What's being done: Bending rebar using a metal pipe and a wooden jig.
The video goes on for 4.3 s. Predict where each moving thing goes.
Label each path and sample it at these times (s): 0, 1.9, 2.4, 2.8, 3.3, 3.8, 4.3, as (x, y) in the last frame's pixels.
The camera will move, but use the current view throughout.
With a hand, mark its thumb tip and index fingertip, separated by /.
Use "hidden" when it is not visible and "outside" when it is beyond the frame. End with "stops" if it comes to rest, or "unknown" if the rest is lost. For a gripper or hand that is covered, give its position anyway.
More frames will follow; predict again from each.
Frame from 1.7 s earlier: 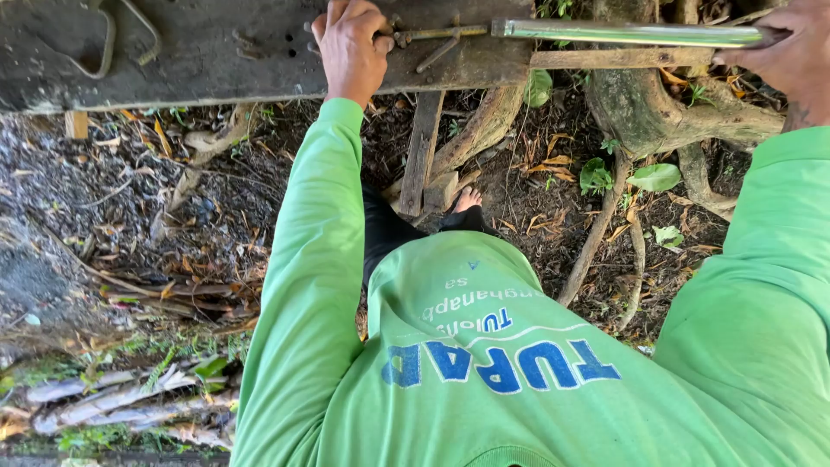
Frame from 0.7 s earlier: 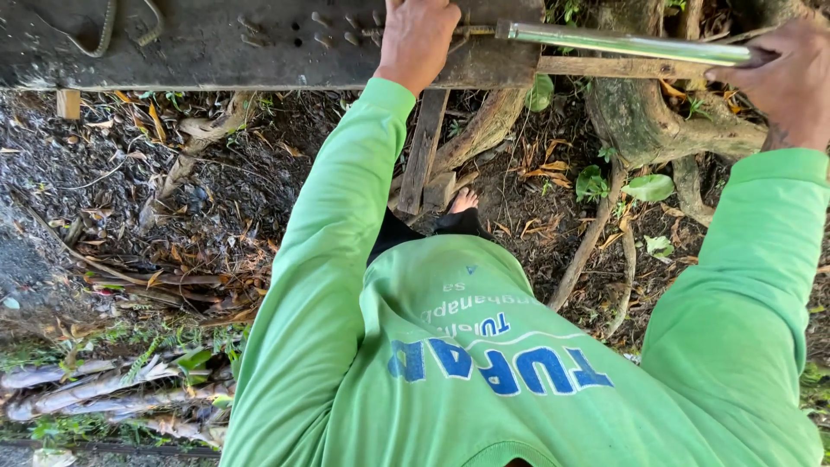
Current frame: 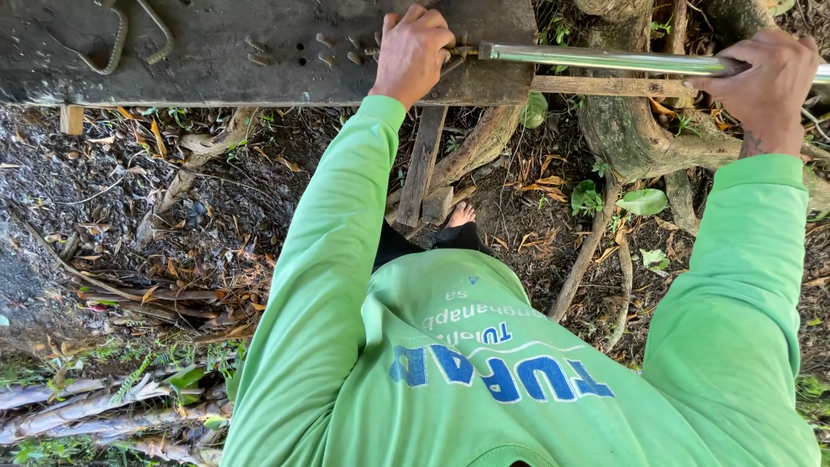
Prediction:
shiny metal pipe: (655, 62) hidden hidden hidden (545, 195) (533, 94) (557, 122)
short bent rebar piece: (459, 51) hidden outside stops

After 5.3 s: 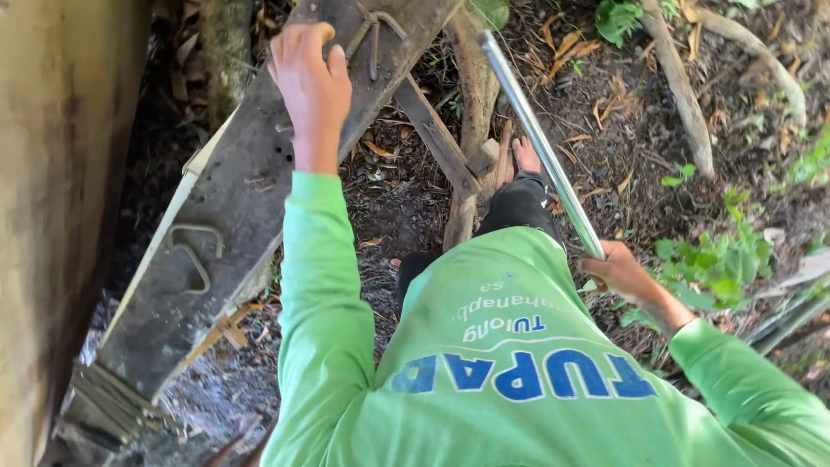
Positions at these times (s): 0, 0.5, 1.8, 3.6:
shiny metal pipe: (550, 161) (530, 150) (539, 135) (348, 223)
short bent rebar piece: (362, 31) (350, 77) (368, 109) (362, 99)
left hand: (336, 48)/(329, 37) (347, 90)/(336, 89) (351, 136)/(337, 135) (387, 250)/(355, 249)
right hand: (579, 266)/(588, 270) (605, 240)/(616, 239) (625, 218)/(634, 216) (376, 92)/(372, 82)

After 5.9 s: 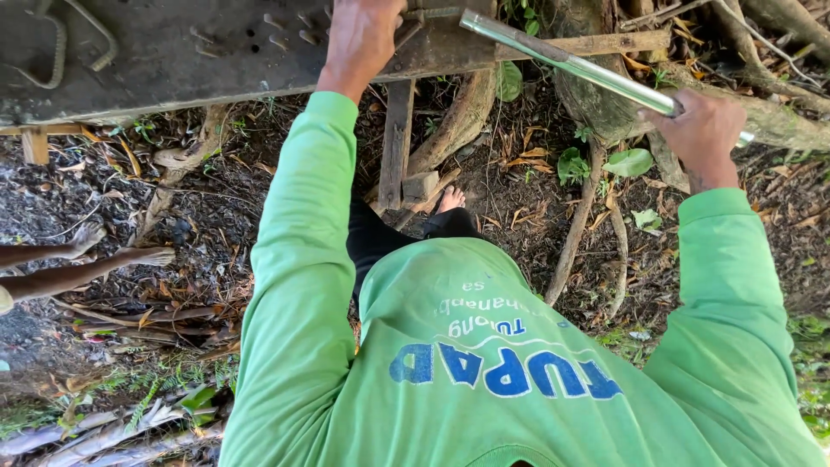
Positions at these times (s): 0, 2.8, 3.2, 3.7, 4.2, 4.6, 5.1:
shiny metal pipe: (606, 78) (553, 169) (551, 85) (581, 120) (583, 221) (529, 80) (439, 138)
short bent rebar piece: (428, 13) hidden outside stops
right hand: (651, 113)/(675, 119) (549, 179)/(558, 178) (510, 213)/(526, 220) (495, 262)/(496, 268) (564, 326)/(566, 325) (548, 230)/(547, 223) (541, 83)/(583, 46)

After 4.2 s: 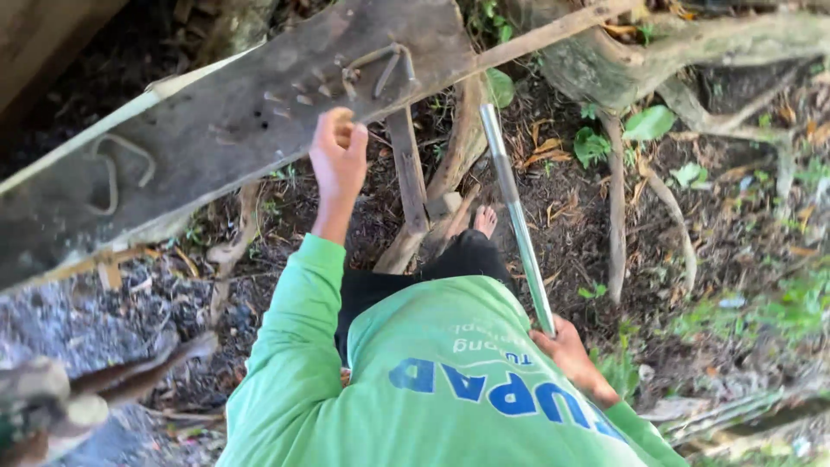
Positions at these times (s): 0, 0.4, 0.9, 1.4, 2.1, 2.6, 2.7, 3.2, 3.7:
shiny metal pipe: (519, 227) (356, 145) (327, 206) (358, 212) (364, 191) (322, 151) (315, 143) (358, 213) (359, 190)
short bent rebar piece: (372, 56) (372, 56) (372, 56) (351, 100) (342, 87) (342, 87) (342, 87) (339, 91) (333, 96)
left hand: (371, 132)/(365, 121) (397, 187)/(393, 173) (339, 251)/(336, 256) (355, 261)/(351, 256) (358, 230)/(349, 213) (314, 195)/(298, 168) (313, 197)/(298, 171) (352, 261)/(339, 242) (352, 233)/(340, 211)
right hand: (530, 335)/(535, 333) (462, 250)/(462, 244) (398, 133)/(412, 96) (400, 104)/(398, 99) (398, 101)/(388, 79) (387, 116)/(384, 71) (386, 116)/(384, 74) (386, 110)/(377, 91) (395, 112)/(376, 84)

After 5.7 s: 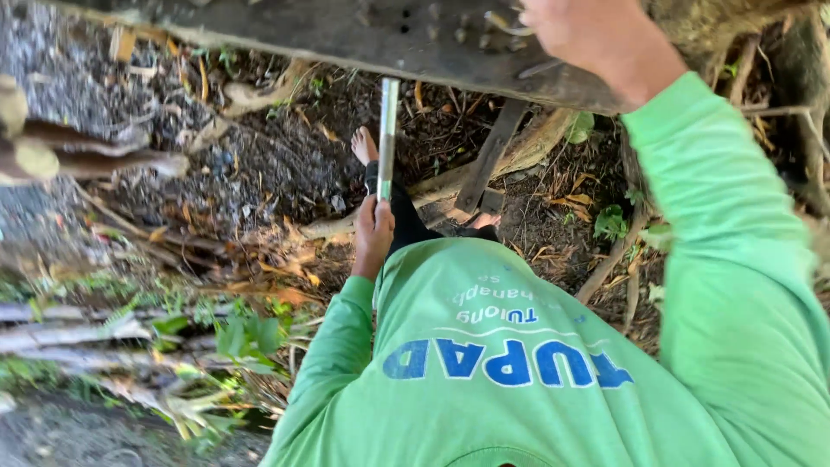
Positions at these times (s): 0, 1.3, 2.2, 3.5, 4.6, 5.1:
shiny metal pipe: (385, 162) (370, 151) (338, 143) (332, 150) (381, 216) (385, 213)
short bent rebar piece: (508, 26) hidden outside outside hidden hidden
left hand: (383, 205)/(389, 209) (366, 192)/(366, 191) (330, 175)/(331, 174) (338, 172)/(333, 175) (396, 212)/(397, 235) (398, 218)/(402, 228)

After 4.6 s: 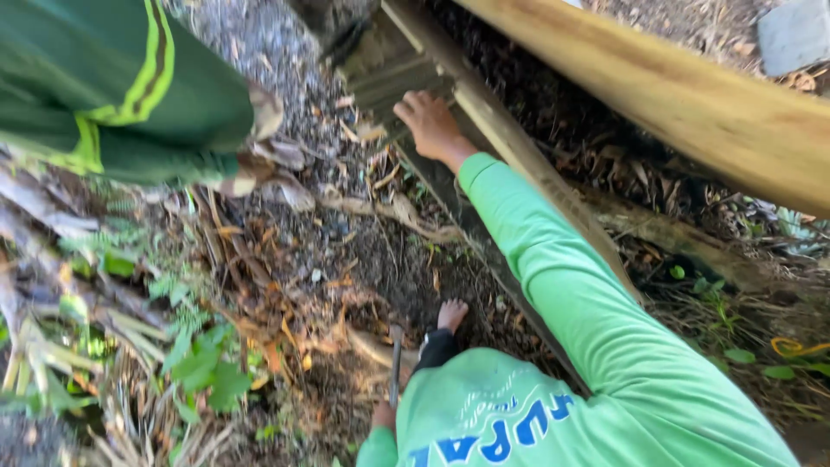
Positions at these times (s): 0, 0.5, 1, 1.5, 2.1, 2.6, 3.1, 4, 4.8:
shiny metal pipe: (394, 376) (398, 376) (396, 371) (396, 371) (382, 360) (394, 350) (390, 349) (390, 333) (403, 330)
bunch of straight rebar pieces: (405, 110) (388, 118) (391, 120) (394, 120) (500, 132) (569, 291) (558, 313) (561, 317) (560, 298)
left hand: (411, 393)/(389, 399) (408, 397)/(398, 398) (405, 395)/(394, 399) (403, 391)/(393, 396) (387, 380)/(372, 383) (394, 373)/(379, 365) (389, 371)/(372, 365) (392, 357)/(377, 351) (413, 353)/(389, 345)
right hand: (424, 126)/(400, 103) (402, 124)/(386, 115) (408, 122)/(401, 115) (414, 123)/(403, 114) (503, 169)/(497, 144) (564, 314)/(565, 286) (557, 337)/(570, 321) (502, 364)/(524, 326) (566, 321)/(573, 304)

